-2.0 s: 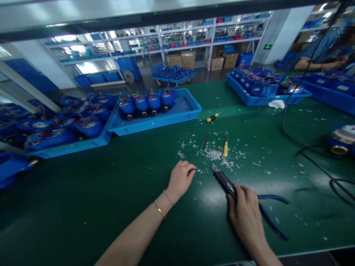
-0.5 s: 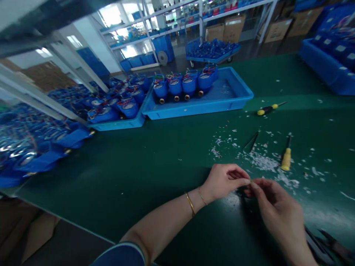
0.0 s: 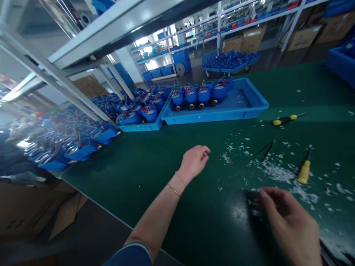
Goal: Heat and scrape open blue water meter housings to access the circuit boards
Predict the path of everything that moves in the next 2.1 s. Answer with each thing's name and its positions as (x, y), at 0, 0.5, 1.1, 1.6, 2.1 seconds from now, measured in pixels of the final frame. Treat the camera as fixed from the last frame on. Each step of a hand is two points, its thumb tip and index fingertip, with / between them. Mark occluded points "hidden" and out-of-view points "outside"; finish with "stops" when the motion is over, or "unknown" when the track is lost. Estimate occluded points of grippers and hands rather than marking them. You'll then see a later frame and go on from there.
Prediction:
left hand: (207, 159)/(211, 156) (197, 162)/(198, 165) (239, 179)/(244, 181) (193, 177)/(194, 163) (169, 182)/(161, 165)
right hand: (261, 193)/(262, 192) (255, 196)/(257, 194) (256, 199)/(259, 195) (257, 201)/(260, 195) (252, 201)/(254, 195)

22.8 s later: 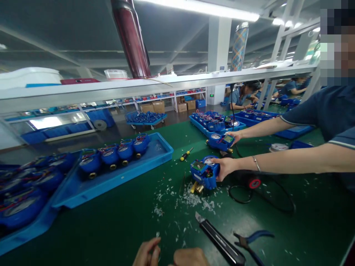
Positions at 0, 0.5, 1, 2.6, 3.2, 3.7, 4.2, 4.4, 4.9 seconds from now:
blue water meter: (204, 174) (204, 174) (208, 172) (209, 167) (172, 229) (173, 252) (170, 258) (171, 258) (177, 257)
circuit board module in blue casing: (198, 167) (198, 167) (201, 168) (198, 162) (164, 194) (175, 214) (172, 219) (174, 220) (179, 218)

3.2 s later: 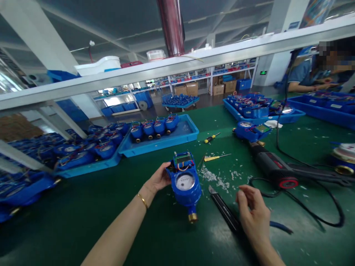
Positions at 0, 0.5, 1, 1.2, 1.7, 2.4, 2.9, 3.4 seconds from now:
blue water meter: (185, 185) (185, 200) (181, 199) (181, 199) (186, 200) (182, 198) (181, 195) (181, 191)
circuit board module in blue casing: (183, 160) (189, 177) (186, 176) (187, 176) (190, 175) (177, 172) (168, 169) (164, 173)
left hand: (173, 162)/(176, 166) (180, 170)/(183, 176) (172, 161)/(173, 170) (183, 167)/(179, 174) (200, 185)/(185, 172) (176, 186)/(169, 167) (169, 182)/(162, 167) (160, 184)/(164, 179)
right hand: (239, 191)/(239, 188) (205, 191)/(208, 177) (191, 193)/(199, 173) (191, 193)/(199, 173) (191, 193)/(198, 173) (191, 187)/(188, 171) (185, 203)/(177, 205) (169, 203)/(167, 180)

